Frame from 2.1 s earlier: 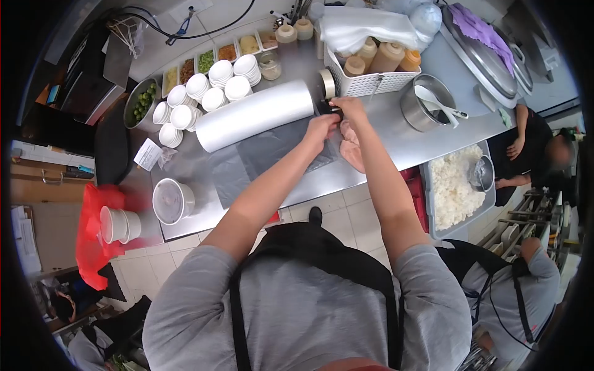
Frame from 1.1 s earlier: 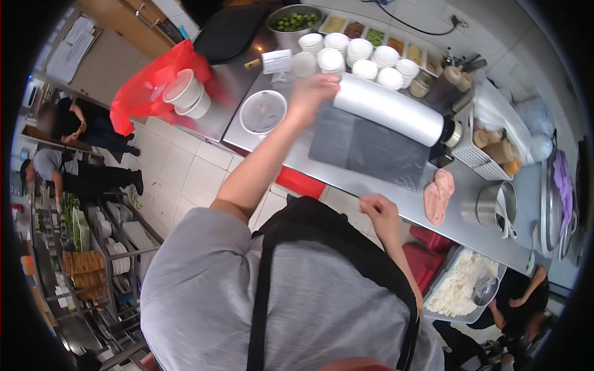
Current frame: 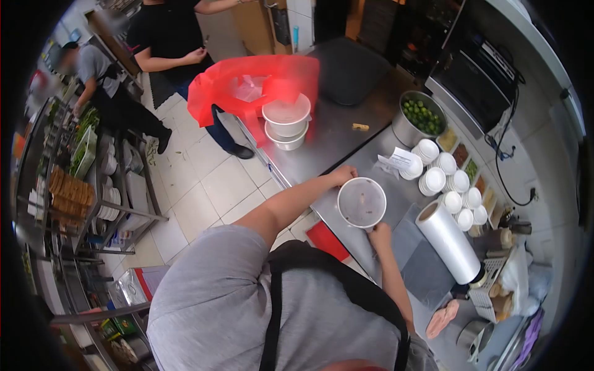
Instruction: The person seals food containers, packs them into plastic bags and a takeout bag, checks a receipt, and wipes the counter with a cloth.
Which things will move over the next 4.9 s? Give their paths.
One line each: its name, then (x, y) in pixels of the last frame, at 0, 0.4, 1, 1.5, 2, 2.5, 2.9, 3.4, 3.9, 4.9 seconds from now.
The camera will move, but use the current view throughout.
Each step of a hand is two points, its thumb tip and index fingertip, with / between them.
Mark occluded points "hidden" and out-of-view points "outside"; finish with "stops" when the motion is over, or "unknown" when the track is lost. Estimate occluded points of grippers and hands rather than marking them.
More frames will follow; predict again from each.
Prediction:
white lidded tub with dark food: (361, 202) (362, 202) (276, 121) (259, 82) (247, 77) stops
white lidded tub with pale food: (287, 112) (287, 112) (287, 112) (287, 112) (287, 112) (287, 116) (315, 107) (252, 63) stops
white lidded tub with greenish food: (288, 138) (288, 138) (288, 138) (288, 138) (288, 138) (288, 138) (288, 138) (288, 138) (288, 138) (297, 61)
red takeout bag: (252, 88) (252, 88) (260, 80) (236, 71) (237, 64) (240, 66) (240, 66) (229, 63) (223, 52) (268, 75)
left hand: (357, 180)/(353, 179) (284, 138)/(281, 135) (211, 76)/(212, 66) (207, 45)/(216, 29) (210, 49)/(213, 36) (244, 90)/(244, 84) (208, 64)/(197, 41) (210, 32)/(213, 29) (230, 50)/(231, 38) (329, 34)/(329, 37)
right hand: (364, 222)/(370, 221) (382, 212)/(378, 207) (300, 125)/(296, 117) (264, 66)/(266, 65) (260, 65)/(260, 61) (302, 110)/(306, 108) (335, 105)/(333, 96) (263, 56)/(262, 58) (315, 108)/(318, 109) (314, 63)/(312, 62)

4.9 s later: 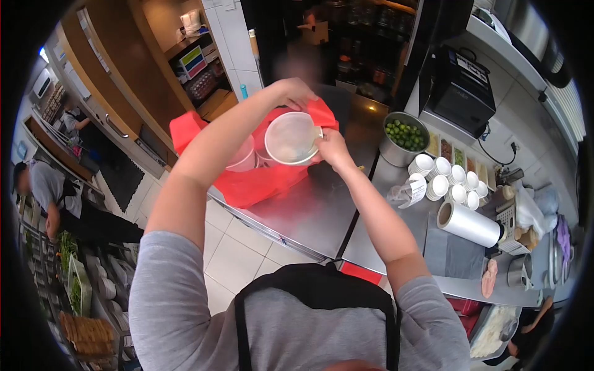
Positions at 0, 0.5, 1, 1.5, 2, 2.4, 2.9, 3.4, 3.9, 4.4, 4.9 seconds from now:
white lidded tub with greenish food: (292, 138) (278, 130) (285, 144) stops
white paper receipt: (415, 188) (415, 188) (415, 188) (408, 185) (402, 191) (405, 207) (410, 205) stops
left hand: (317, 98)/(313, 99) (318, 96)/(314, 102) (357, 170)/(355, 163) (417, 196)/(407, 176) (412, 180)/(411, 177) (412, 173)/(401, 165) (410, 212)/(408, 212) (407, 212)/(406, 211) (407, 214)/(407, 212) (407, 213)/(407, 212) (406, 209)/(407, 210)
right hand: (315, 136)/(310, 134) (290, 123)/(288, 123) (372, 220)/(368, 209) (423, 206)/(428, 194) (421, 199)/(420, 197) (426, 213)/(424, 213) (429, 212)/(428, 213) (427, 214)/(426, 214) stops

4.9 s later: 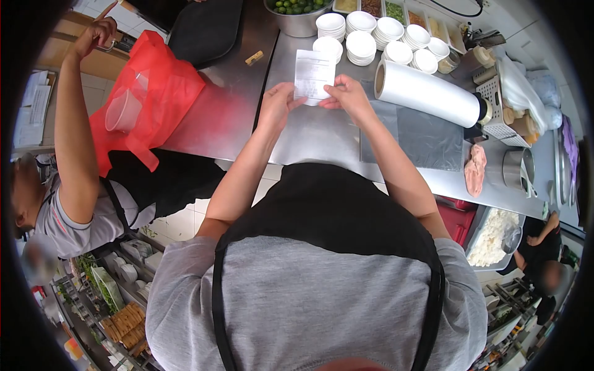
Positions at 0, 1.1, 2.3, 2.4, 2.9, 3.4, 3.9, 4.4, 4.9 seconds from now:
white paper receipt: (315, 77) (308, 76) (146, 119) stops
pink cloth: (475, 170) hidden hidden hidden (476, 171) (495, 154) (514, 207) (458, 202) (517, 207)
left hand: (292, 83)/(298, 83) (149, 113)/(119, 109) (165, 146)/(154, 139) (184, 152)/(175, 144) (355, 152)/(358, 146) (440, 186)/(443, 184) (435, 179)/(435, 175) (444, 180)/(445, 177) (429, 182)/(429, 179)
right hand: (325, 83)/(328, 84) (307, 75)/(310, 68) (163, 95)/(161, 92) (221, 99)/(218, 92) (482, 163)/(484, 158) (487, 150)/(497, 145) (514, 200)/(520, 202) (467, 195)/(480, 199) (516, 196)/(525, 200)

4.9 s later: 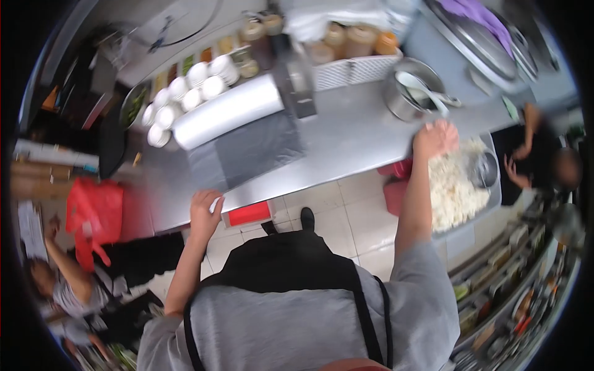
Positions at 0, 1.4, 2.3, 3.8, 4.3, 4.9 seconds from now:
pink cloth: (439, 135) (269, 206) (187, 227) (138, 178) (130, 136) (131, 224)
small yellow clothespin: (137, 159) (137, 159) (137, 159) (111, 179) (125, 216) (126, 231)
left hand: (221, 196)/(219, 194) (190, 205)/(188, 204) (161, 236)/(160, 235) (109, 181)/(107, 180) (122, 217)/(120, 216) (122, 233)/(122, 233)
right hand: (428, 124)/(445, 120) (266, 185)/(267, 186) (173, 215)/(176, 215) (129, 193)/(125, 184) (125, 139)/(126, 126) (126, 235)/(123, 233)

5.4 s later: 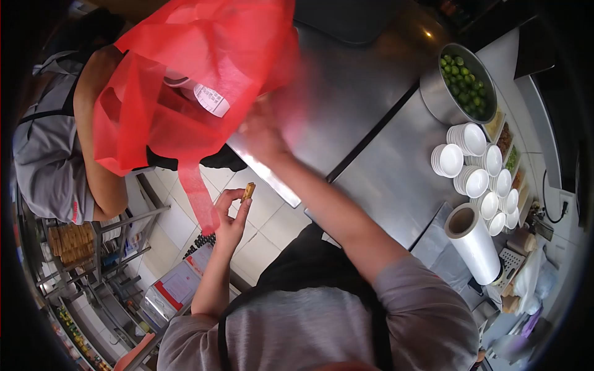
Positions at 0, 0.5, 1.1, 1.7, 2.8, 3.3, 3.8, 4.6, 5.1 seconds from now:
pink cloth: (257, 121) (406, 86) (392, 138) (410, 133) (364, 267) (457, 321) (480, 306) (457, 328) (467, 332)
small yellow clothespin: (248, 192) (277, 194) (310, 211) (301, 199) (398, 173) (425, 183) (423, 178) stops
left hand: (249, 197)/(246, 193) (273, 196)/(270, 189) (304, 210)/(301, 202) (298, 203)/(295, 196) (404, 188)/(401, 178) (425, 213)/(423, 205) (431, 249)/(431, 242) (420, 244)/(418, 240) (398, 249)/(397, 243)
right hand: (255, 124)/(251, 109) (394, 80)/(393, 70) (399, 139)/(388, 143) (409, 136)/(403, 129) (377, 286)/(377, 276) (450, 322)/(459, 318) (478, 300)/(486, 303) (460, 326)/(465, 324) (480, 325)/(485, 321)

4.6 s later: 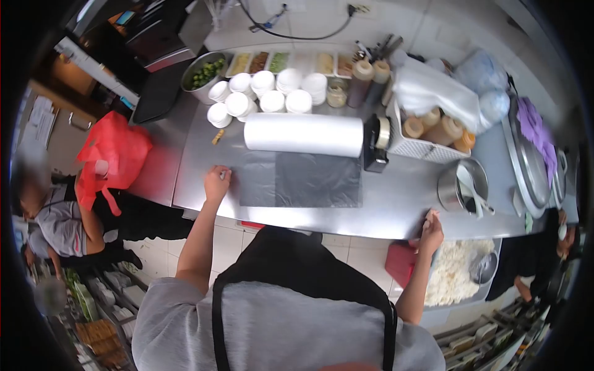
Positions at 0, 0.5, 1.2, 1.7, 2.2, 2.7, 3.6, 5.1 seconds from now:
red takeout bag: (111, 158) (111, 158) (111, 158) (109, 157) (119, 159) (132, 156) (139, 152) (137, 167)
white paper receipt: (101, 167) (101, 167) (101, 167) (101, 167) (101, 167) (101, 167) (149, 151) (180, 169)
pink cloth: (430, 223) (412, 205) (411, 198) stops
left hand: (229, 169)/(227, 168) (211, 181)/(208, 178) (129, 177)/(112, 173) (116, 156)/(116, 155) (132, 142)/(131, 140) (149, 135)/(149, 135) (176, 163)/(161, 153) (151, 184)/(158, 182)
right hand: (432, 219)/(437, 211) (418, 185)/(423, 176) (287, 161)/(284, 155) (298, 169)/(297, 163) (305, 170)/(305, 162) (307, 176)/(308, 168) (138, 169)/(133, 167) (166, 162)/(167, 160)

